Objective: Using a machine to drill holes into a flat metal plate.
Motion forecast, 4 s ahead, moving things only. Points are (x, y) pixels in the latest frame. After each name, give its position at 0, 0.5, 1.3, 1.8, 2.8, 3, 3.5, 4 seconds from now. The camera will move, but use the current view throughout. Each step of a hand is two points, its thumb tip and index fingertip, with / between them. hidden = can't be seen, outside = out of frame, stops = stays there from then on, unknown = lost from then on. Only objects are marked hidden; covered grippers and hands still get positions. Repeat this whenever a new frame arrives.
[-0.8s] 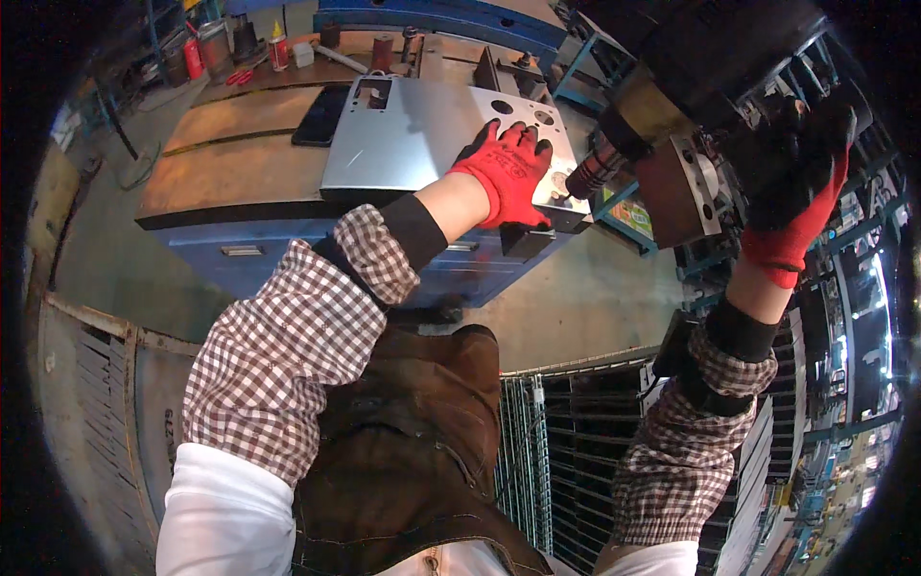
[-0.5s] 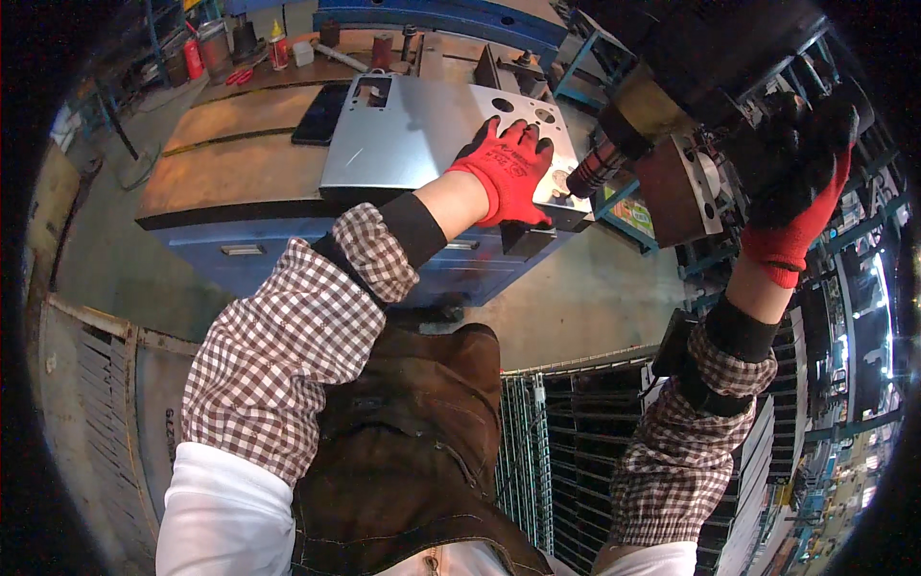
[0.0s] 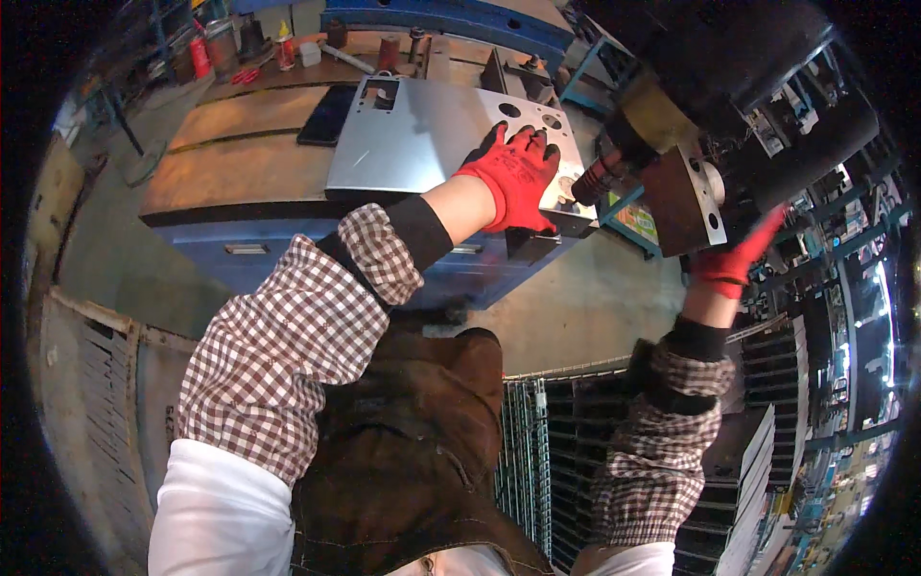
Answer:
black drilling machine head with handle: (698, 79) (698, 79) (698, 79) (698, 79) (698, 79) (698, 79) (713, 69) (719, 70)
left hand: (545, 226)/(546, 148) (561, 232)/(568, 154) unknown
right hand: (765, 183)/(755, 158) (605, 206)/(603, 197) (609, 202)/(598, 192) (606, 200)/(597, 195) (731, 201)/(717, 180) (819, 215)/(823, 181) (845, 162)/(832, 123) (849, 168)/(829, 139)

